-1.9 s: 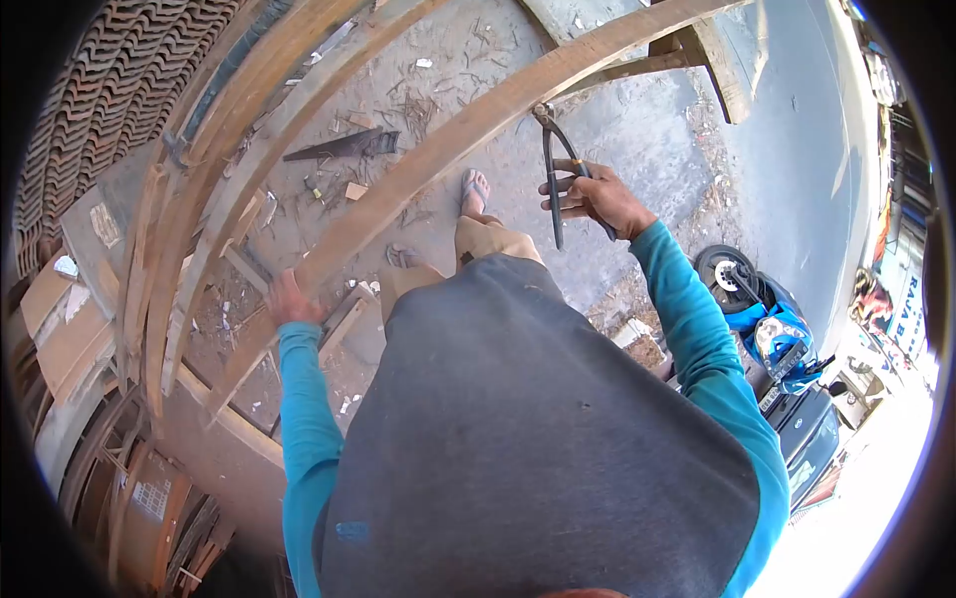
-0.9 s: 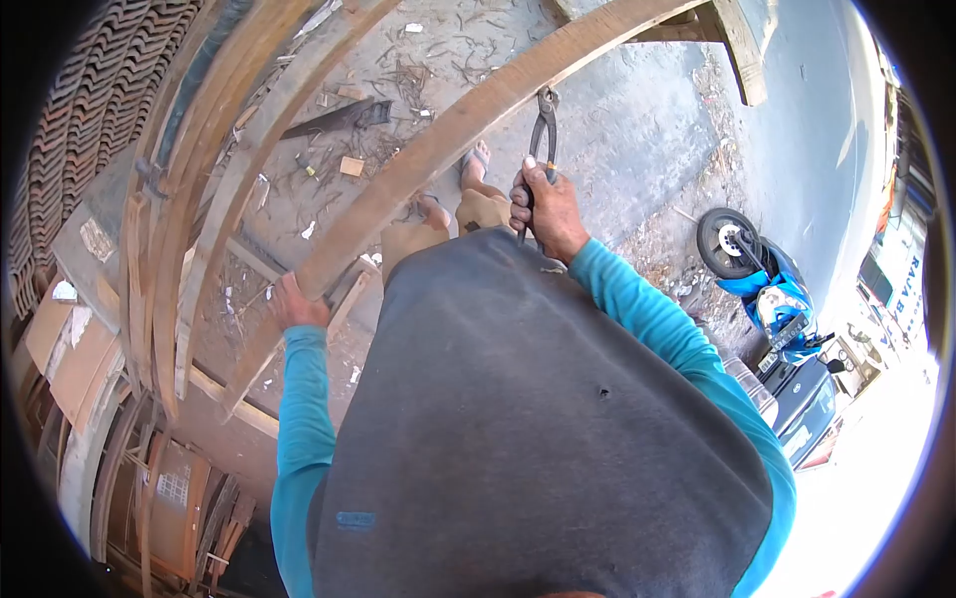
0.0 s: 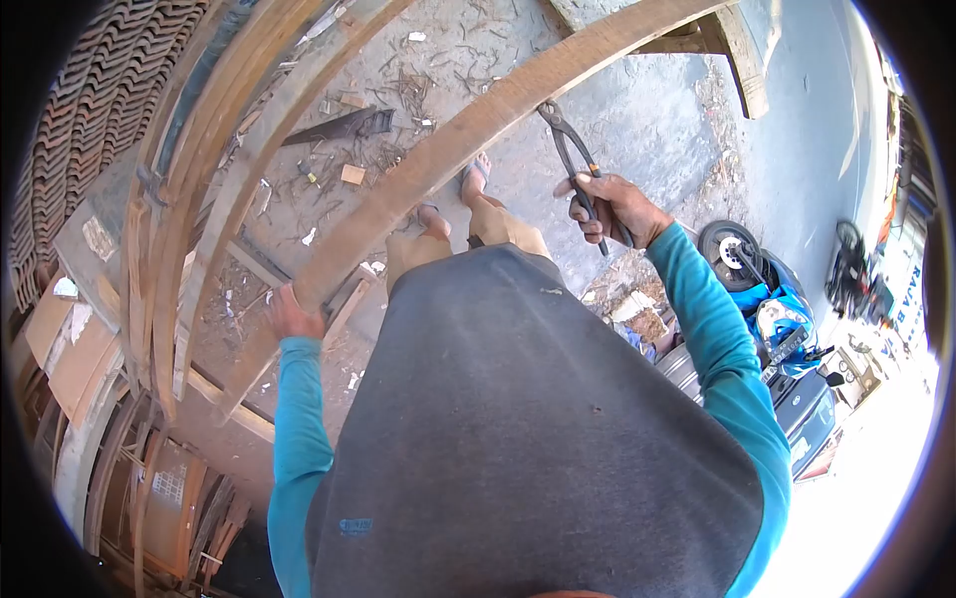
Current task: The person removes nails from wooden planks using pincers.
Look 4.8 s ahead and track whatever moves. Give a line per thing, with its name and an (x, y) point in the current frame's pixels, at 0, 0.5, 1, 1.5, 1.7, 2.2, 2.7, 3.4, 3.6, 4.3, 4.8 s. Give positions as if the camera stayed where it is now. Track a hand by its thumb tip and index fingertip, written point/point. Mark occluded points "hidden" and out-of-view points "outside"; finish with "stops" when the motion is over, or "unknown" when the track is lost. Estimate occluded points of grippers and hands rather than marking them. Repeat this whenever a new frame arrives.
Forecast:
black metal pincers: (578, 164) (553, 162) (563, 165) (539, 123) (708, 143) (537, 134) (549, 133) (701, 69) (737, 61) (747, 58) (753, 53)
long wooden plank: (406, 182) (408, 191) (402, 189) (404, 168) (398, 174) (396, 166) (418, 128) (529, 51) (548, 57) (567, 53) (576, 50)
left hand: (312, 304)/(292, 284) (314, 304)/(292, 285) (308, 303)/(288, 281) (297, 296)/(290, 265) (297, 303)/(289, 269) (298, 297)/(291, 265) (301, 292)/(283, 254) (461, 125)/(452, 83) (477, 138)/(481, 79) (473, 149)/(466, 91) (477, 147)/(465, 89)
right hand: (578, 174)/(559, 193) (543, 179)/(546, 211) (550, 190)/(548, 190) (543, 158)/(550, 169) (648, 140)/(626, 132) (536, 168)/(552, 177) (544, 173)/(549, 182) (710, 99)/(691, 82) (737, 83)/(720, 72) (759, 86)/(740, 67) (771, 71)/(747, 58)

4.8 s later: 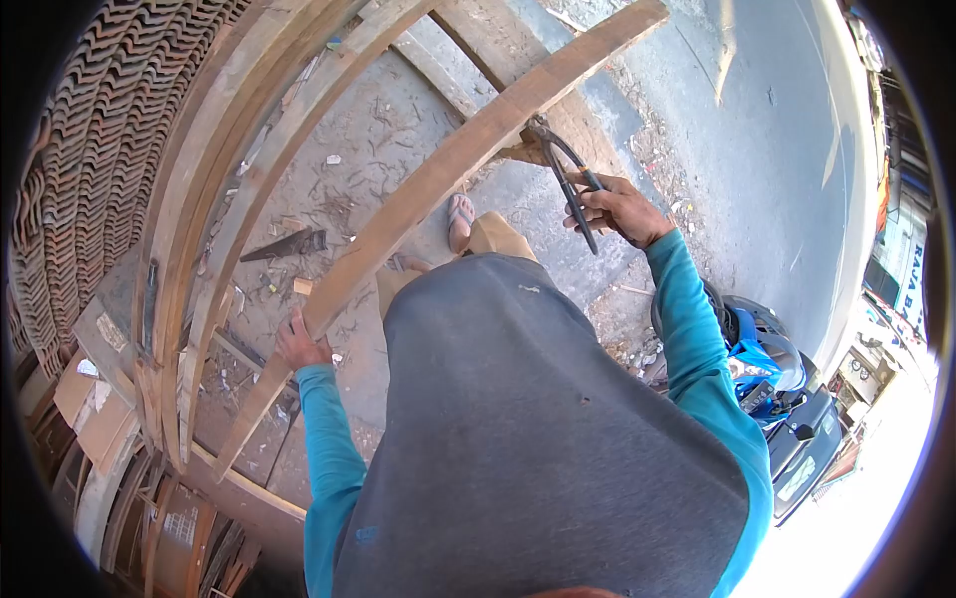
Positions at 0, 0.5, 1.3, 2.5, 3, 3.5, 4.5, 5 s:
black metal pincers: (569, 175) (551, 172) (537, 184) (546, 185) (547, 187) (497, 190) (474, 188) (421, 260)
long wooden plank: (400, 214) (405, 214) (405, 208) (395, 220) (323, 308) (366, 251) (349, 249) (330, 265)
right hand: (590, 195)/(568, 180) (545, 197)/(549, 219) (532, 204)/(523, 203) (547, 193)/(532, 196) (544, 187)/(541, 205) (481, 200)/(476, 203) (456, 206)/(454, 212) (398, 289)/(404, 277)

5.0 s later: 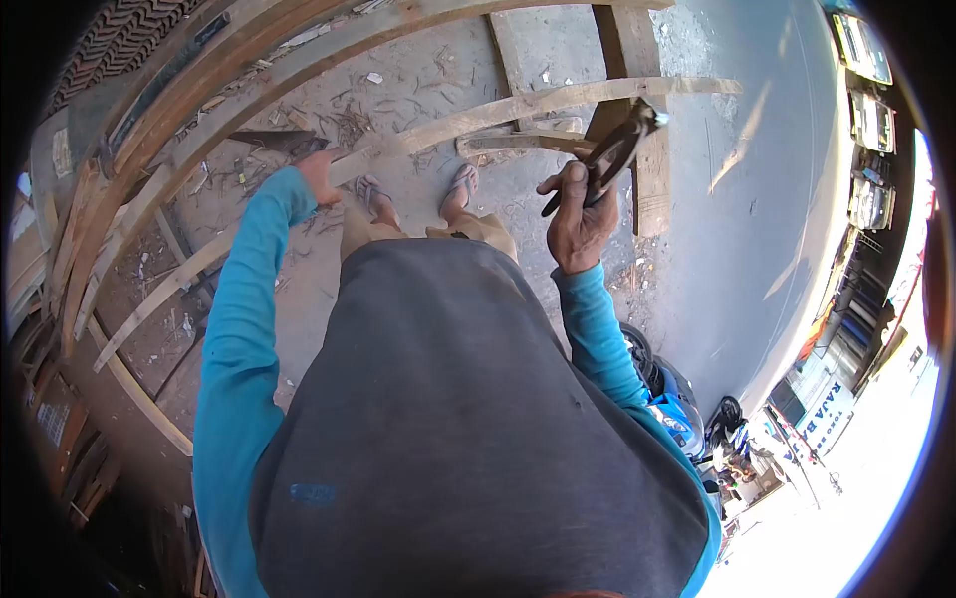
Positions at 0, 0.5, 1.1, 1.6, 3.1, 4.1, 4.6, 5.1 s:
black metal pincers: (609, 154) (532, 134) (420, 297) (357, 343) (112, 360) (142, 386) stops
long wooden plank: (396, 145) (369, 157) (328, 110) (328, 110) (166, 280) (144, 317) (138, 328) (134, 333)
left hand: (337, 198)/(348, 159) (346, 199)/(350, 160) (290, 369)/(283, 359) (226, 372)/(217, 361) (127, 335)/(115, 316) (124, 344)/(113, 336) stops
right hand: (573, 167)/(565, 165) (521, 159)/(527, 172) (413, 306)/(411, 305) (354, 357)/(357, 351) (125, 381)/(129, 371) (148, 401)/(150, 392) stops

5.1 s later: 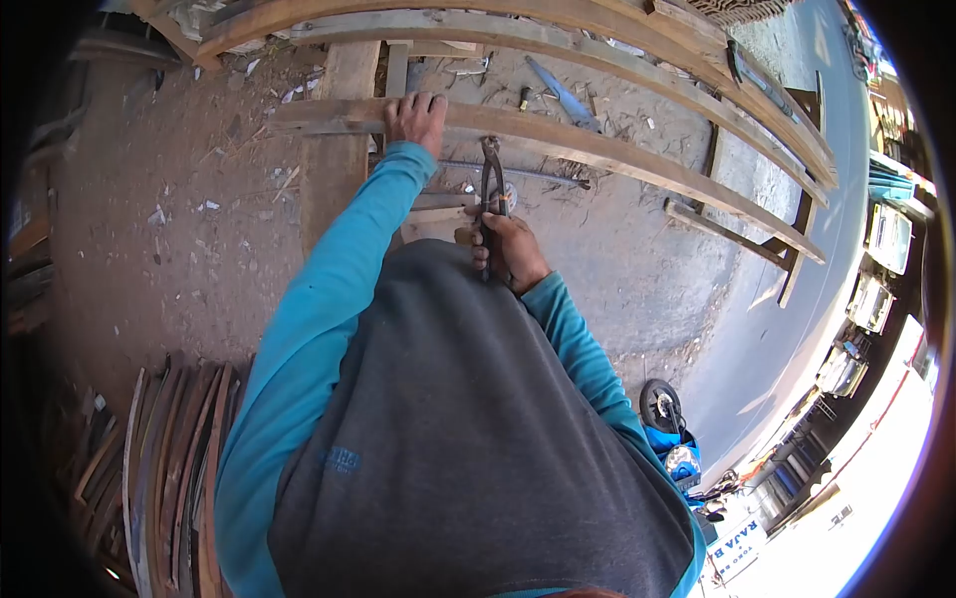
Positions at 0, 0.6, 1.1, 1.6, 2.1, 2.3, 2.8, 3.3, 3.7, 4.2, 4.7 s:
black metal pincers: (493, 194) (509, 189) (520, 185) (486, 191) (495, 187) (500, 189) (535, 166) (535, 168) (522, 176) (536, 215) (507, 210)
long wooden plank: (580, 144) (579, 152) (578, 152) (567, 149) (566, 148) (554, 148) (582, 126) (576, 127) (584, 125) (577, 150) (587, 154)
left hand: (432, 126)/(442, 98) (434, 115)/(439, 104) (425, 124)/(439, 103) (431, 120)/(440, 106) (431, 116)/(437, 104) (432, 118)/(439, 102) (443, 110)/(455, 88) (450, 111)/(461, 85) (444, 125)/(454, 80) (412, 173)/(413, 125) (412, 172)/(417, 132)
right hand: (488, 220)/(474, 217) (508, 216)/(516, 235) (524, 216)/(542, 229) (477, 211)/(466, 215) (479, 212)/(484, 229) (494, 214)/(504, 230) (535, 192)/(549, 208) (541, 199)/(548, 210) (524, 206)/(506, 200) (536, 234)/(520, 235) (482, 227)/(478, 244)

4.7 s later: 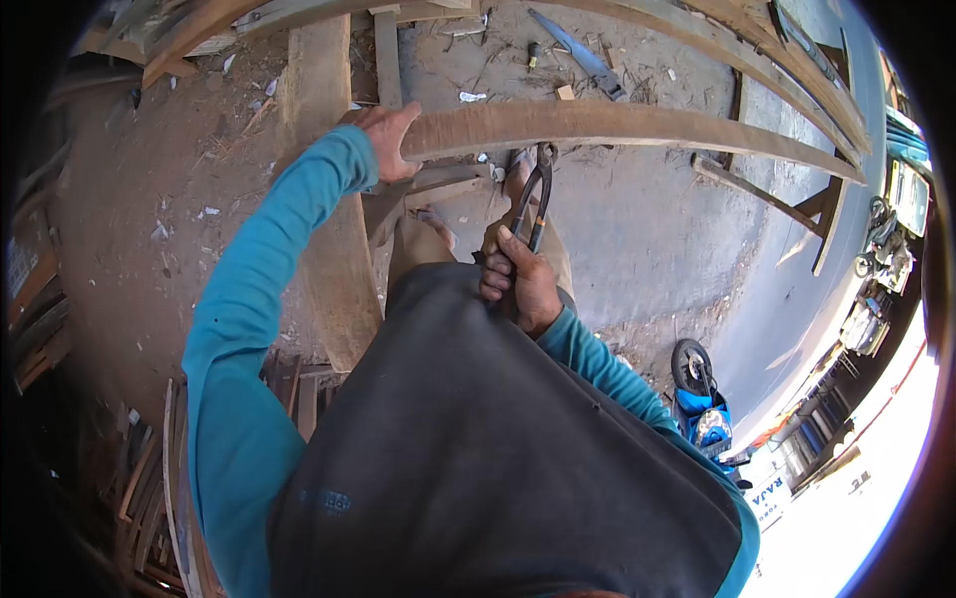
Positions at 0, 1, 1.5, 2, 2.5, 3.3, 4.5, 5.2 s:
black metal pincers: (533, 206) (544, 215) (550, 217) (559, 224) (560, 210) (529, 204) (560, 212) (500, 202)
right hand: (504, 229)/(501, 250) (532, 235)/(519, 229) (549, 246)/(535, 225) (568, 250)/(545, 229) (566, 233)/(551, 211) (505, 211)/(485, 237) (566, 229)/(545, 229) (469, 212)/(458, 218)

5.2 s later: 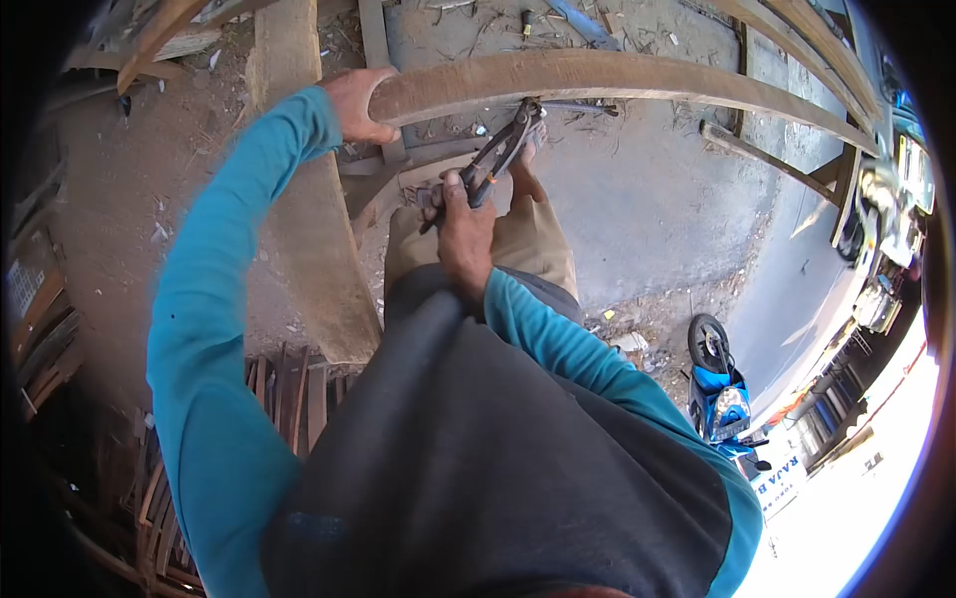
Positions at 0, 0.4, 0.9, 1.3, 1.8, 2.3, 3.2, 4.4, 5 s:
black metal pincers: (490, 161) (569, 224) (517, 215) (498, 201) (558, 236) (579, 217) (579, 212) (543, 224) (460, 258)
long wooden plank: (627, 76) (638, 117) (615, 112) (655, 121) (675, 124) (654, 125) (646, 114) (571, 121) (550, 121)
left hand: (388, 136)/(390, 76) (411, 191)/(405, 131) (408, 191)/(412, 141) (408, 188)/(414, 135) (408, 193)/(407, 131) (410, 168)/(414, 135) (418, 182)/(409, 134) (392, 133)/(371, 77) (313, 207)/(305, 166)
right hand: (455, 175)/(444, 184) (581, 238)/(550, 229) (500, 214)/(477, 242) (475, 197)/(453, 208) (567, 242)/(539, 241) (578, 242)/(566, 250) (584, 238)/(554, 234) (545, 245)/(533, 214) (460, 292)/(445, 263)

